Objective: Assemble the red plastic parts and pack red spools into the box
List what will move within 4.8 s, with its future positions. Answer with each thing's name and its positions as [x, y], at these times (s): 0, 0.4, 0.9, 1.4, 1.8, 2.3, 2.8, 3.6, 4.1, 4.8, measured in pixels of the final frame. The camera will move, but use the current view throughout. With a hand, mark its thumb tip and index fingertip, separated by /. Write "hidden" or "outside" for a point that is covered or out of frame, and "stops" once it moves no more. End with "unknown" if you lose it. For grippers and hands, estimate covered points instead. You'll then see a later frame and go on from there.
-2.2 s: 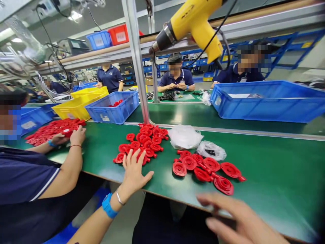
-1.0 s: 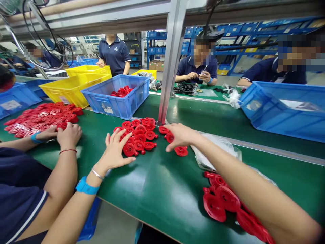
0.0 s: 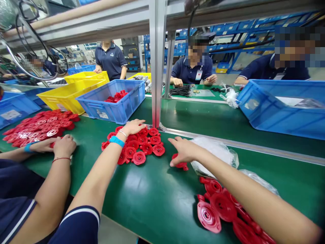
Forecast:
round red plastic housing: [178, 163] [161, 169] [138, 161] [154, 166] stops
left hand: [145, 125]/[145, 121] [156, 170]/[160, 155] [162, 179]/[170, 168] [209, 162]/[208, 161] [213, 164]/[208, 162] [214, 159]/[214, 161] [241, 205]/[224, 200] [241, 223]/[230, 222] [240, 221]/[228, 220] [238, 218]/[226, 219]
right hand: [171, 167]/[168, 141] [156, 176]/[162, 154] [236, 166]/[232, 162] [253, 186]/[250, 190] [266, 185]/[268, 188] [272, 182]/[261, 180] [261, 222]/[259, 222] [246, 223]/[247, 225] [244, 223]/[242, 219] [245, 223]/[241, 219]

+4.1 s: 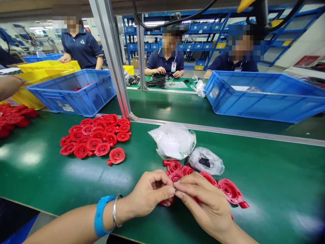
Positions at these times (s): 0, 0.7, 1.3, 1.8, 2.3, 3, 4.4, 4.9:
round red plastic housing: [167, 201] [167, 201] [167, 201] [167, 201] [164, 192] [170, 190] [173, 187] [133, 149]
left hand: [175, 189]/[171, 192] [176, 187]/[170, 191] [174, 184]/[170, 190] [177, 187]/[171, 187] [164, 203]/[169, 181] [172, 199]/[176, 173] [182, 213]/[177, 172] [135, 153]/[134, 147]
right hand: [181, 191]/[176, 187] [182, 191]/[175, 187] [182, 187]/[177, 186] [182, 185]/[177, 184] [178, 188]/[173, 188] [179, 190]/[174, 188] [182, 195]/[177, 203] [211, 160]/[205, 159]

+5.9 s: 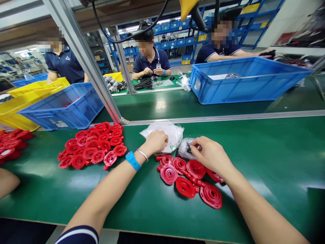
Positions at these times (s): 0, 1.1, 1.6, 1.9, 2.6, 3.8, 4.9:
left hand: [165, 143]/[166, 143] [162, 166]/[162, 169] [163, 169]/[164, 173] [163, 170]/[162, 175] [164, 171]/[162, 177] stops
right hand: [194, 147]/[192, 149] [171, 171]/[167, 170] [171, 171]/[164, 168] [170, 171]/[163, 168] [169, 175]/[162, 172] [165, 173]/[164, 174] [165, 174]/[164, 176]

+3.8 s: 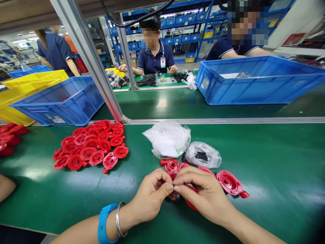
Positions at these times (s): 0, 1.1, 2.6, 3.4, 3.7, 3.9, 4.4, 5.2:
left hand: [175, 183]/[170, 188] [173, 181]/[171, 189] [172, 178]/[171, 186] [174, 179]/[171, 189] [183, 201]/[176, 174] [176, 195]/[178, 176] [168, 188]/[171, 169] [170, 193]/[173, 170]
right hand: [176, 186]/[174, 187] [176, 186]/[174, 188] [178, 184]/[169, 179] [178, 184]/[174, 185] [185, 175]/[182, 174] [183, 175]/[178, 176] [181, 180]/[175, 179] [181, 185]/[177, 187]

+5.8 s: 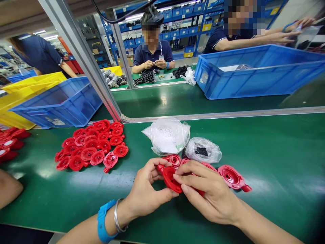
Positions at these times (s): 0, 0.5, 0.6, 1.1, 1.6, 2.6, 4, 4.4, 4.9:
round red plastic housing: [173, 179] [175, 181] [168, 173] [137, 148] [134, 145] stops
round red plastic housing: [173, 161] [173, 161] [173, 161] [173, 161] [172, 167] [163, 173] [163, 170] [166, 170] [170, 176]
small white plastic pin: hidden hidden hidden hidden hidden [167, 166] hidden [167, 169] [170, 174]
left hand: [181, 196]/[168, 166] [180, 197]/[169, 167] [169, 182]/[165, 167] [145, 152]/[143, 145] [171, 177]/[175, 167] [157, 169]/[164, 161] [160, 164]/[163, 164] [161, 164]/[165, 165] [164, 170]/[167, 168]
right hand: [186, 183]/[176, 183] [187, 177]/[178, 183] [197, 165]/[185, 164] [195, 142]/[193, 143] [168, 141]/[167, 142] [174, 169]/[169, 170] [177, 178]/[170, 180] [202, 151]/[200, 156] [201, 148]/[200, 152]

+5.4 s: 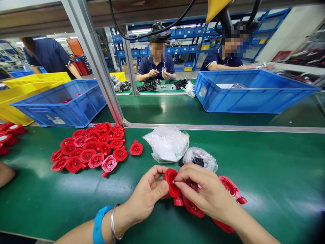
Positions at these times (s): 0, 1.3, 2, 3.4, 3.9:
left hand: [169, 182]/[171, 176] [165, 174]/[167, 177] [166, 175]/[166, 178] [164, 171]/[166, 178] [167, 181]/[166, 174]
right hand: [181, 182]/[179, 185] [181, 182]/[174, 180] [181, 189]/[176, 195] [182, 183]/[172, 177] [181, 182]/[172, 180]

